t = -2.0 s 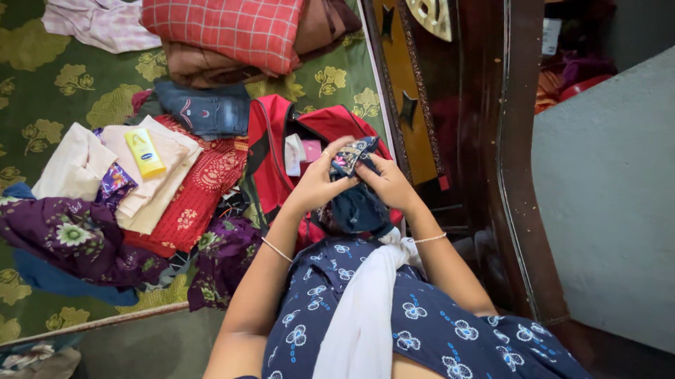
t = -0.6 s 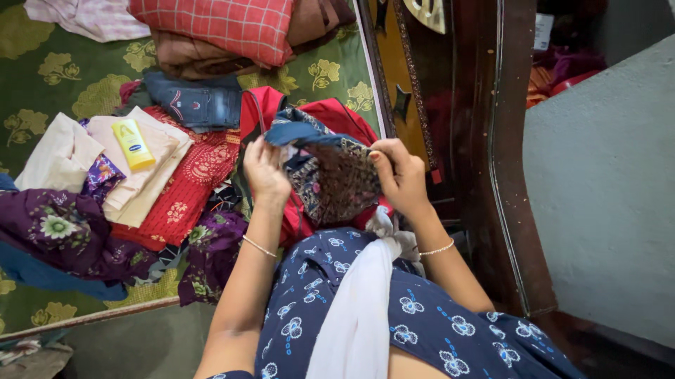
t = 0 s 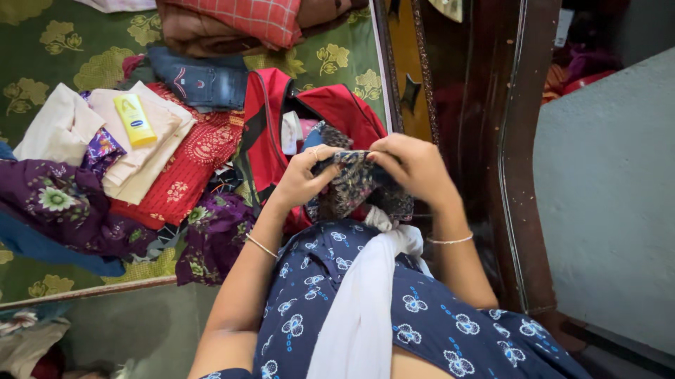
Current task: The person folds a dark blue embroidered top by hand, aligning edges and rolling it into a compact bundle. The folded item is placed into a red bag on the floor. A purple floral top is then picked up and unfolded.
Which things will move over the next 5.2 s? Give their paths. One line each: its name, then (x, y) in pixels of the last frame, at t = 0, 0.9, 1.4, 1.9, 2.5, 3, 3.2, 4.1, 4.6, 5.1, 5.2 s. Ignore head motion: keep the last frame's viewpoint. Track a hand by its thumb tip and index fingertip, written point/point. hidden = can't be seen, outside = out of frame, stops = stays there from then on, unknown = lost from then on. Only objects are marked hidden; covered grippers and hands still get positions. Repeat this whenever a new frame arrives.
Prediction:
dark blue embroidered top: (353, 181) (341, 185) (342, 173) (356, 162) (343, 150) (345, 149) (339, 154) (340, 164) (311, 151) (316, 127) (323, 126)
left hand: (338, 169)/(344, 155) (338, 177)/(341, 142) (287, 165)/(291, 154) (307, 168)/(298, 118) (283, 115)/(287, 105) (274, 103)/(272, 104) (259, 98)/(260, 102) (327, 133)/(330, 138) (256, 102)/(262, 116) (222, 90)/(225, 114) (223, 89)/(228, 110)
right hand: (374, 158)/(376, 153) (359, 150)/(355, 144) (388, 136)/(385, 128) (421, 114)/(418, 115) (431, 99)/(428, 100) (426, 89)/(422, 100) (411, 101)/(407, 111) (364, 152)/(357, 137) (367, 172)/(367, 164) (477, 111)/(484, 100) (502, 101)/(511, 89)

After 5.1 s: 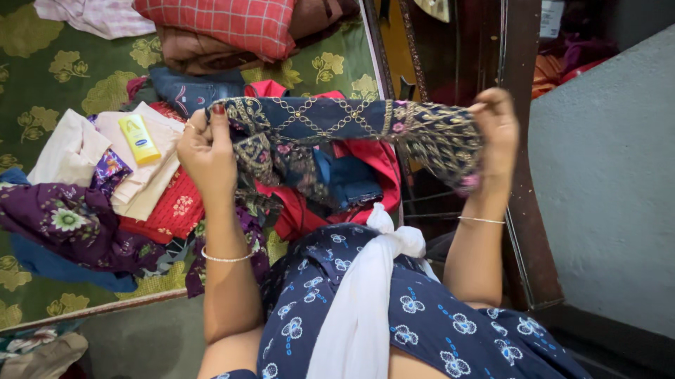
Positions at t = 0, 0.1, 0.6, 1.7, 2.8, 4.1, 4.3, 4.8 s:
dark blue embroidered top: (311, 137) (318, 136) (268, 134) (332, 142) (337, 145) (349, 142) (344, 140) (344, 152)
left hand: (219, 108)/(223, 130) (220, 106)/(226, 126) (199, 98)/(202, 123) (257, 99)/(258, 104) (316, 125)/(304, 109) (320, 117)/(302, 110) (301, 101)/(281, 102) (336, 106)/(328, 51)
right hand: (470, 111)/(477, 100) (492, 100)/(502, 87) (365, 206)/(355, 197) (344, 113)/(345, 102) (358, 114)/(363, 112) (383, 115)/(391, 106) (388, 98)/(404, 98) (349, 97)/(356, 99)

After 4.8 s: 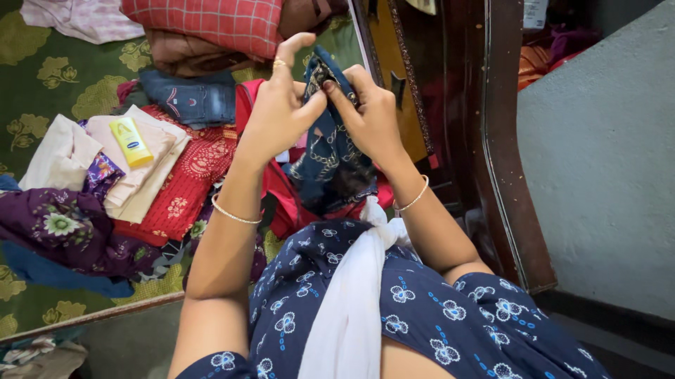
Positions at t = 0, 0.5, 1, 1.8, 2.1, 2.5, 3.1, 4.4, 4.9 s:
dark blue embroidered top: (329, 142) (326, 129) (331, 88) (325, 92) (324, 94) (327, 95) (319, 105) (312, 86) (288, 127)
left hand: (318, 96)/(308, 41) (312, 83)/(313, 77) (315, 44)/(322, 21) (301, 29)/(311, 5) (311, 29)/(313, 6) (334, 24)/(330, 7) (322, 24)/(320, 6) (263, 35)/(273, 15) (265, 54)/(272, 42)
right hand: (331, 87)/(339, 89) (333, 112)/(327, 78) (355, 63)/(350, 45) (363, 144)/(386, 112) (352, 146)/(353, 133) (316, 158)/(317, 140) (326, 157)/(333, 124) (355, 133)/(354, 114) (402, 102)/(400, 100)

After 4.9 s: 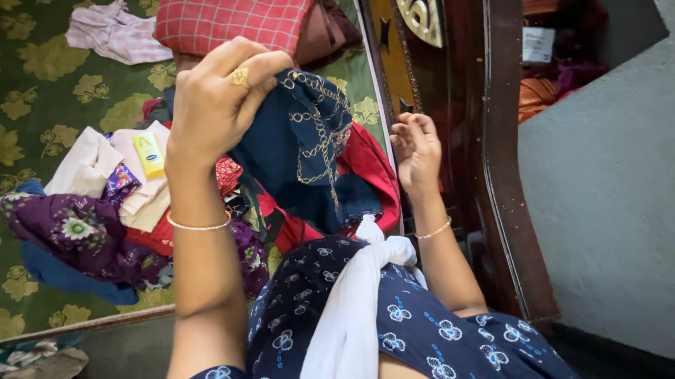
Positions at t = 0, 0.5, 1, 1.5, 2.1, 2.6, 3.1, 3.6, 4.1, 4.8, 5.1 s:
dark blue embroidered top: (295, 142) (299, 140) (302, 165) (306, 166) (279, 145) (284, 178) (286, 198) (292, 185) (279, 155) (276, 147) (268, 145)
left hand: (277, 74)/(284, 64) (270, 100)/(277, 85) (292, 123)/(299, 107) (270, 120)/(277, 106) (244, 103)/(256, 93) (258, 149)/(266, 157) (264, 172)/(276, 181) (260, 169)/(268, 180) (237, 110)/(249, 122) (239, 104)/(251, 123) (226, 103)/(237, 121)
right hand: (408, 120)/(406, 118) (312, 192)/(302, 187) (300, 197)/(293, 156) (348, 193)/(336, 178) (297, 259)/(273, 235) (316, 153)/(317, 126) (320, 174)/(314, 126) (425, 135)/(419, 121) (378, 158)/(380, 151) (320, 213)/(313, 199) (321, 201)/(323, 193)

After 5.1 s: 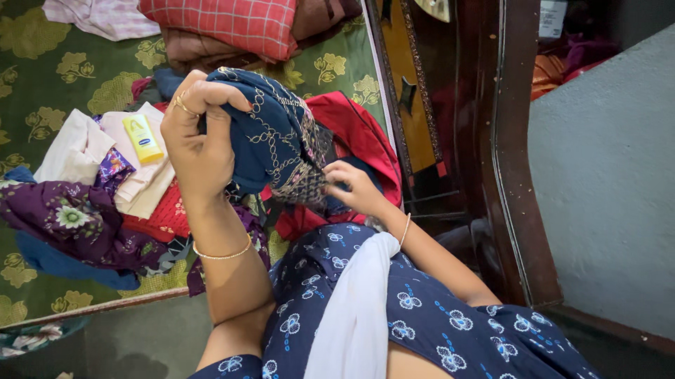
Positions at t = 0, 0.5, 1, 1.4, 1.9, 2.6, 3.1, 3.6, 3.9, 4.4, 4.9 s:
dark blue embroidered top: (272, 135) (294, 140) (299, 135) (282, 132) (309, 111) (351, 185) (334, 153) (344, 166) (361, 179) (350, 199) (359, 226)
left hand: (229, 91)/(241, 111) (239, 116)/(227, 85) (228, 108)/(224, 94) (207, 101)/(199, 90) (236, 76)/(230, 72) (390, 127)/(397, 99) (317, 21)/outside (333, 55)/(330, 62) (381, 104)/(374, 105) (344, 95)/(344, 86) (343, 207)/(349, 206)
right hand: (326, 191)/(328, 182) (427, 121)/(429, 113) (478, 93)/(479, 84) (453, 118)/(451, 110) (573, 56)/(598, 47) (367, 81)/(375, 72) (314, 180)/(315, 171) (340, 150)/(338, 144) (360, 128)/(356, 123) (345, 177)/(337, 175) (364, 206)/(355, 206)

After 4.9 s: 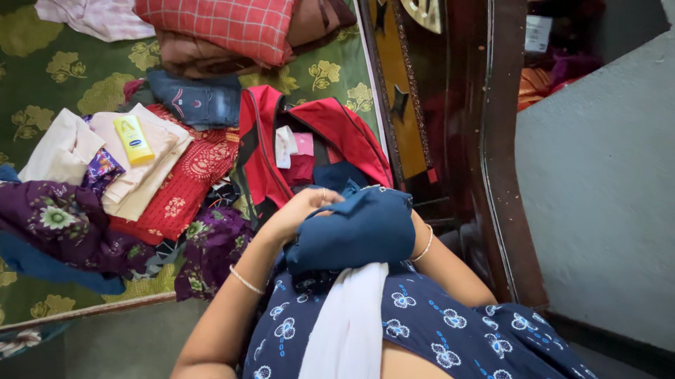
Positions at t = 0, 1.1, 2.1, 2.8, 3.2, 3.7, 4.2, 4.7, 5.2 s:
dark blue embroidered top: (353, 230) (336, 211) (324, 185) (338, 126) (316, 149) (302, 149) (296, 155) (314, 144) (314, 150)
left hand: (338, 210)/(343, 209) (312, 244)/(320, 234) (319, 164)/(333, 159) (273, 137)/(282, 128) (260, 134)/(296, 117) (236, 123)/(270, 98) (223, 117)/(269, 87) (309, 123)/(282, 98) (273, 124)/(275, 122)
right hand: (359, 210)/(350, 210) (399, 162)/(393, 154) (336, 182)/(314, 139) (350, 120)/(358, 89) (325, 139)/(318, 129) (317, 144)/(310, 130) (310, 151)/(308, 122) (327, 139)/(327, 116) (337, 139)/(338, 121)

